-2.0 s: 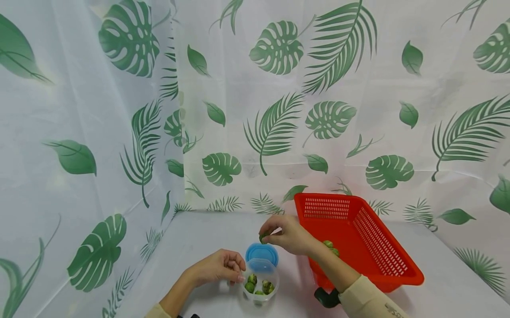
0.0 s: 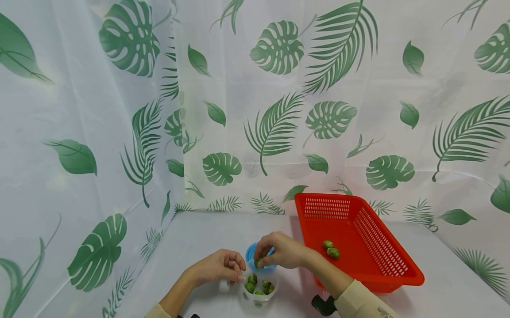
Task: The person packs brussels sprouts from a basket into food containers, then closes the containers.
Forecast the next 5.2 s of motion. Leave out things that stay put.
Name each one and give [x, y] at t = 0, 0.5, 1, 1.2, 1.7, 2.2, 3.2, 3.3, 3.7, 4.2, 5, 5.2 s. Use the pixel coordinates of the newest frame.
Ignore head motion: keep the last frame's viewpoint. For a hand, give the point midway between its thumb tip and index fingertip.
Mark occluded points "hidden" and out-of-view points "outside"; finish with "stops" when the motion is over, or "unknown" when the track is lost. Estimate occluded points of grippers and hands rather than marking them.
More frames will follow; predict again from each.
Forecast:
green brussels sprout: [259, 263] [258, 270] [259, 275] [259, 277] [259, 283] stops
right hand: [265, 262] [265, 269] [265, 274] [266, 276] [265, 279] [265, 280] [265, 275] [265, 274] [264, 267] [267, 250] [280, 230] [283, 227]

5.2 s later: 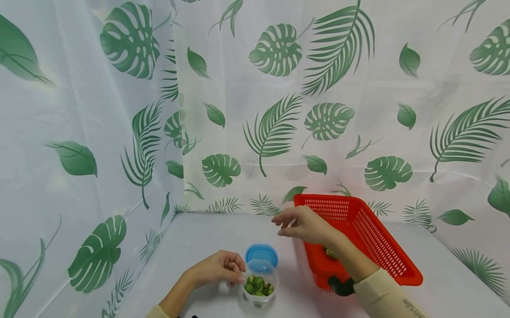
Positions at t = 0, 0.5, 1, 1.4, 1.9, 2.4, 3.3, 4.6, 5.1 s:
right hand: [282, 227] [290, 222] [296, 218] [304, 213] [313, 208] [318, 210] [323, 211] [326, 224] [327, 230]

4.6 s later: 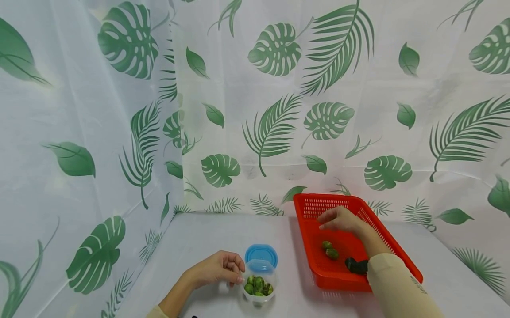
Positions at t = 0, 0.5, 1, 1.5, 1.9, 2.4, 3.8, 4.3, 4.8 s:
green brussels sprout: [326, 245] [326, 245] [326, 245] [326, 245] [326, 245] [326, 244] [326, 244] [326, 241] [323, 234]
right hand: [326, 224] [327, 229] [329, 234] [330, 238] [331, 241] [332, 241] [331, 242] [330, 240] [327, 233]

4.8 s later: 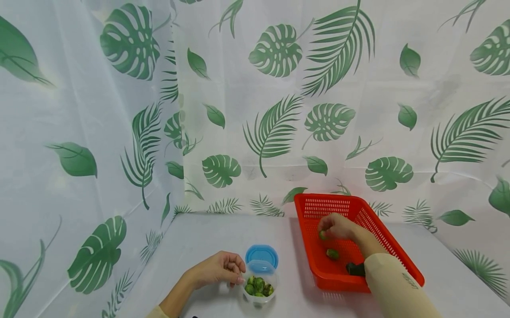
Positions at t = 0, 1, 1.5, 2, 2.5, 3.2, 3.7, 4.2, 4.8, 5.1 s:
green brussels sprout: [324, 235] [319, 221] [314, 214] [306, 209] [300, 207] [290, 208] [281, 212] [275, 217] [267, 226] [265, 231]
right hand: [328, 234] [323, 220] [318, 212] [311, 208] [305, 206] [296, 207] [288, 210] [282, 217] [275, 225] [272, 230]

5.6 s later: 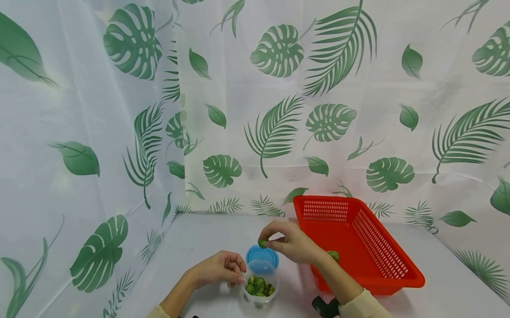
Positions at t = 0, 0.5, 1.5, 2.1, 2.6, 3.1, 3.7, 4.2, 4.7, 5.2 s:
green brussels sprout: [263, 243] [259, 254] [257, 262] [255, 267] [254, 271] [252, 275] stops
right hand: [271, 241] [267, 253] [264, 260] [262, 267] [261, 270] [260, 274] [260, 272] [262, 263] [272, 246] [278, 232]

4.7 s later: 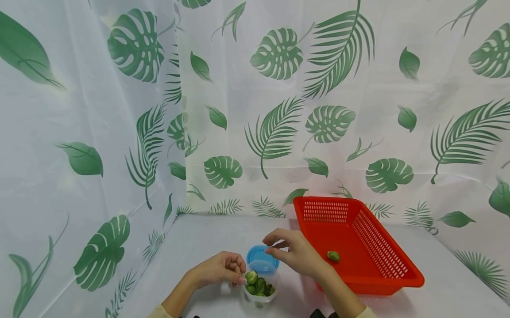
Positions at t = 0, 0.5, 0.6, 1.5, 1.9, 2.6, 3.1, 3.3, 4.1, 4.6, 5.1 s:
right hand: [272, 246] [278, 232] [280, 230] [298, 212] [303, 208] [315, 204] [321, 206] [323, 206] [323, 227] [326, 232] [329, 237]

